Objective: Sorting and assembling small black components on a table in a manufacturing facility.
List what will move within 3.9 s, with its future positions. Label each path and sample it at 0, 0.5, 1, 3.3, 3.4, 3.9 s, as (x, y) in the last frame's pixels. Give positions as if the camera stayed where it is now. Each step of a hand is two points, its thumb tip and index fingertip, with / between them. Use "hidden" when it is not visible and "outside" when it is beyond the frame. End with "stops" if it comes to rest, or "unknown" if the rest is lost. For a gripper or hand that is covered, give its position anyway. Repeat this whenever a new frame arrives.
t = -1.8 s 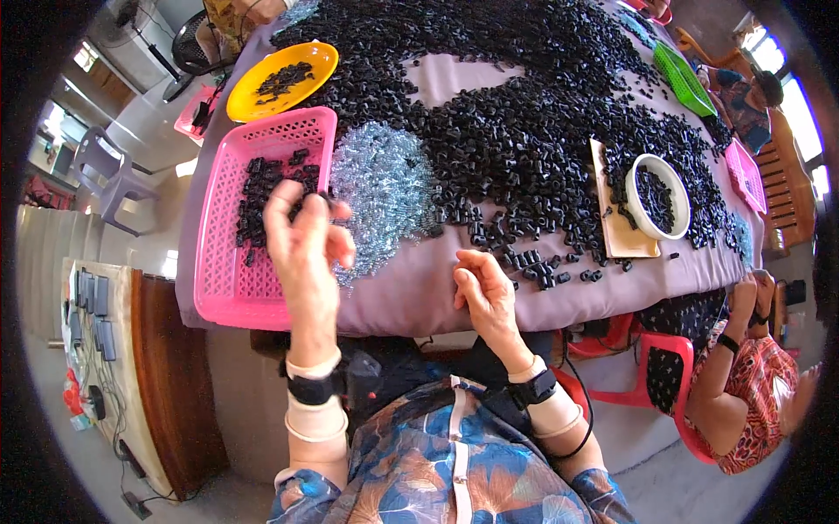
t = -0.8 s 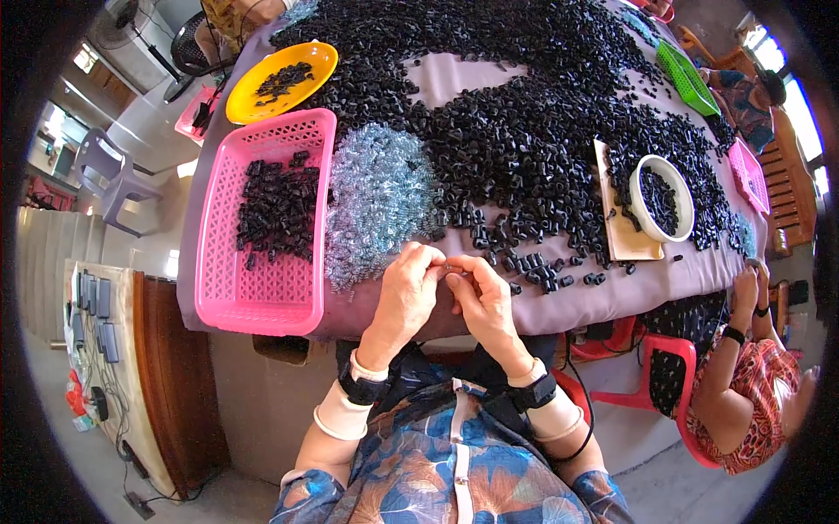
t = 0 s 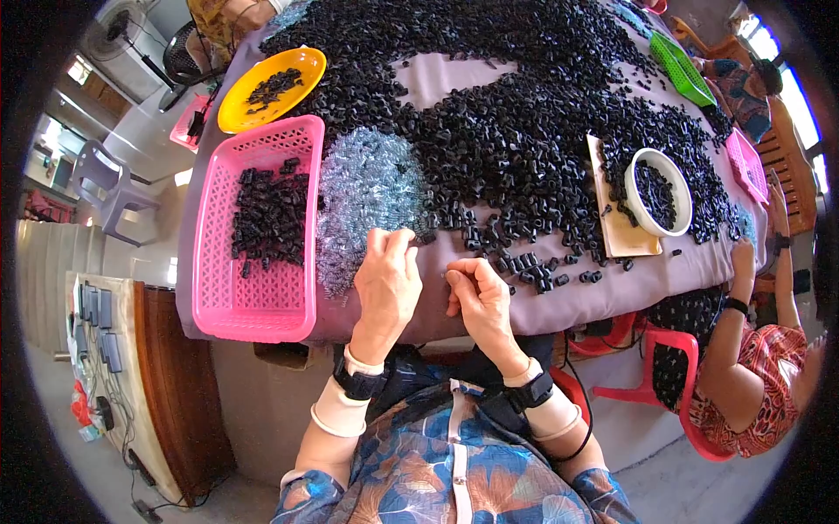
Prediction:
left hand: (414, 248)/(411, 238) (429, 246)/(426, 236) (443, 274)/(443, 261) (425, 256)/(429, 252) stops
right hand: (451, 276)/(448, 269) (452, 277)/(450, 270) (460, 270)/(457, 264) (495, 237)/(486, 217) (501, 217)/(492, 193) (508, 264)/(497, 245)

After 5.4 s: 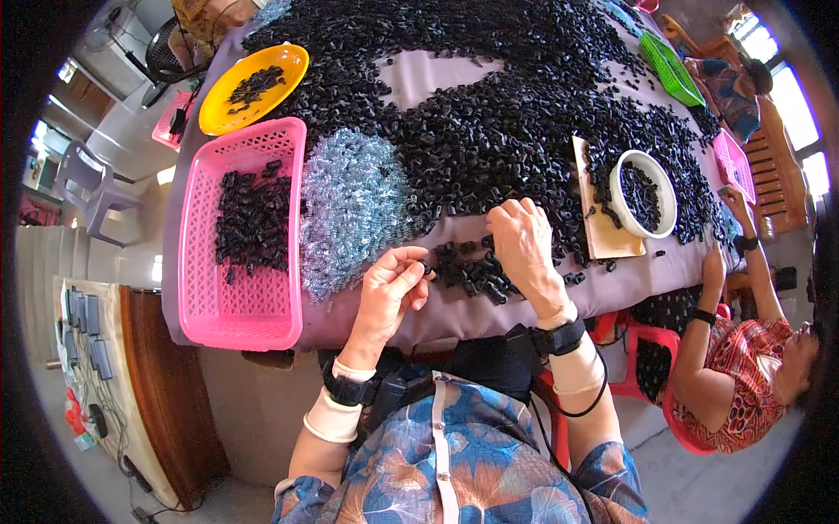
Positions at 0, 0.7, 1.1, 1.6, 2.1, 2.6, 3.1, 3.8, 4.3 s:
left hand: (417, 263)/(422, 252) (421, 269)/(424, 259) (423, 269)/(425, 258) (424, 269)/(426, 260) (421, 269)/(426, 259) (415, 275)/(417, 261) (409, 274)/(413, 258) (415, 277)/(415, 252) (288, 226)/(287, 213)
right hand: (497, 224)/(495, 225) (452, 283)/(450, 272) (448, 285)/(446, 275) (437, 277)/(440, 272) (429, 281)/(437, 274) (415, 290)/(418, 270) (411, 293)/(412, 269) (413, 286)/(409, 267) (430, 273)/(427, 261)

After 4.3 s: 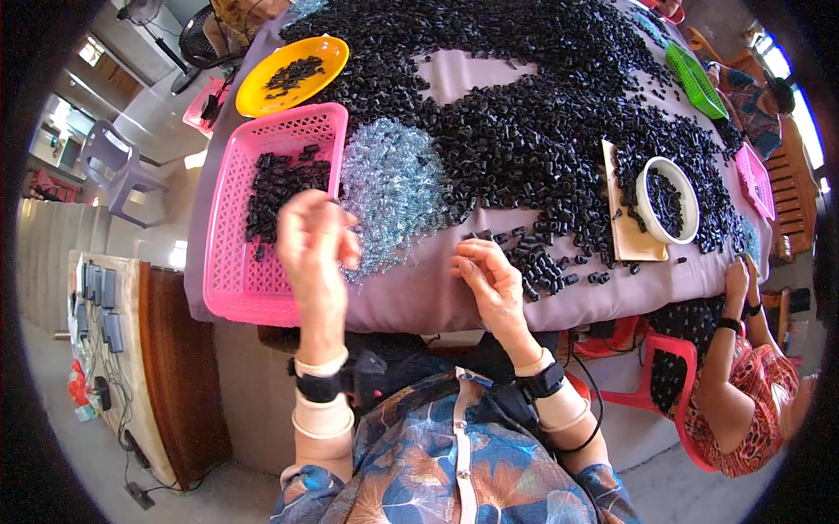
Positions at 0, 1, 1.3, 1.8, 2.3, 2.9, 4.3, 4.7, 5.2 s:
left hand: (326, 204)/(325, 192) (446, 260)/(450, 257) (464, 270)/(467, 268) (463, 262)/(461, 244) (465, 268)/(471, 251) (468, 272)/(472, 262) (454, 260)/(458, 251) stops
right hand: (461, 262)/(458, 251) (470, 272)/(461, 262) (480, 282)/(475, 276) (487, 284)/(489, 278) (480, 271)/(480, 266) (478, 273)/(478, 267) (545, 225)/(544, 217) (539, 225)/(545, 222) (469, 263)/(471, 253)

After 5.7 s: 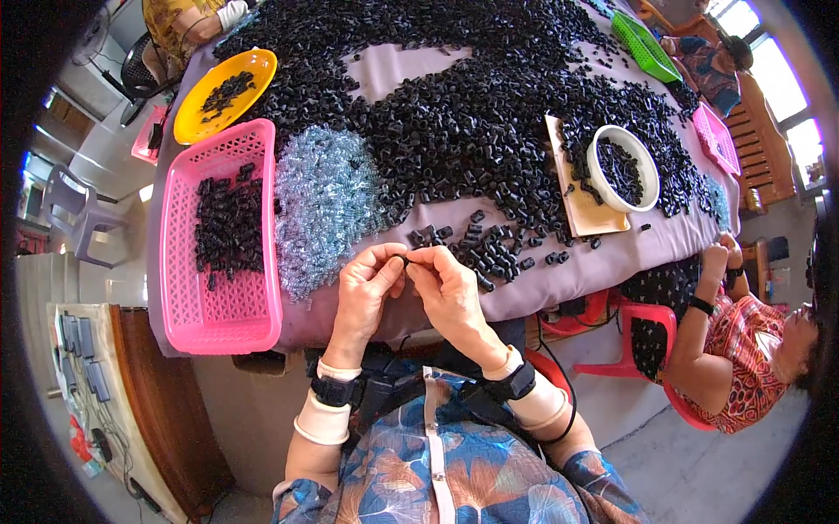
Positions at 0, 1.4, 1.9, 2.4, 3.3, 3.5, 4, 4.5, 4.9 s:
small black plastic cap: (404, 261) (393, 259) (394, 271) (405, 278) hidden hidden hidden hidden hidden
left hand: (400, 259)/(403, 249) (391, 258)/(397, 251) (390, 269)/(385, 248) (398, 275)/(404, 258) (258, 226)/(254, 204) (293, 233)/(278, 210) (370, 268)/(368, 263) (421, 257)/(423, 256) (414, 241)/(417, 231)
right hand: (413, 267)/(413, 258) (393, 274)/(401, 267) (383, 284)/(383, 258) (390, 285)/(388, 275) (410, 289)/(403, 280) (399, 284)/(394, 274) (402, 289)/(396, 281) (434, 270)/(432, 261) (446, 265)/(445, 256)

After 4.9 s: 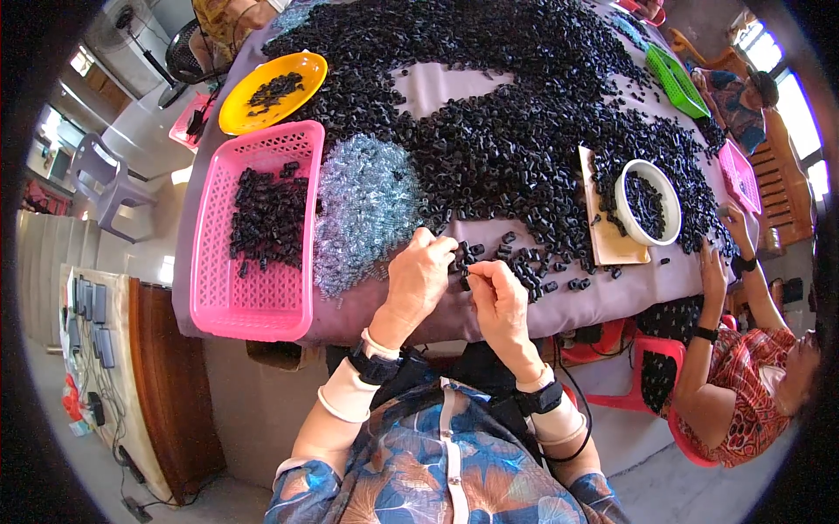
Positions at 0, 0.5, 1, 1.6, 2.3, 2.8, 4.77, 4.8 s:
small black plastic cap: hidden (441, 258) (452, 272) (439, 262) (435, 264) (436, 263) (444, 270) (446, 270)
left hand: (446, 254)/(450, 245) (437, 264)/(443, 245) (449, 278)/(454, 267) (438, 266)/(440, 259) (435, 269)/(436, 260) (435, 269)/(434, 259) (440, 269)/(449, 263) (441, 269)/(450, 263)
right hand: (475, 280)/(475, 271) (468, 281)/(470, 272) (466, 276)/(464, 267) (484, 258)/(481, 234) (552, 265)/(552, 257) (556, 242)/(554, 235) (454, 272)/(454, 266) (453, 273)/(453, 267)

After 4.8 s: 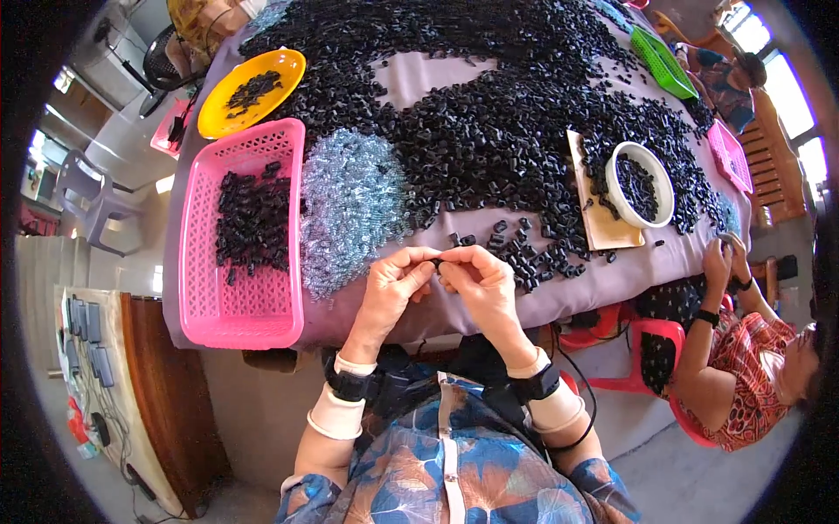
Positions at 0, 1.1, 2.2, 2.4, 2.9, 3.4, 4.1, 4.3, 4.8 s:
small black plastic cap: (437, 263) hidden hidden (418, 275) hidden hidden hidden hidden hidden
left hand: (431, 263)/(440, 256) (410, 263)/(414, 257) (417, 283)/(414, 262) (415, 275)/(410, 255) (261, 211)/(239, 197) (385, 262)/(382, 257) (419, 261)/(422, 256) (437, 258)/(439, 256) (448, 238)/(441, 224)
right hand: (444, 266)/(443, 260) (411, 277)/(420, 273) (407, 293)/(406, 279) (406, 285)/(405, 269) (453, 271)/(451, 266) (428, 297)/(426, 291) (428, 291)/(428, 274) (446, 280)/(447, 267) (480, 265)/(483, 258)

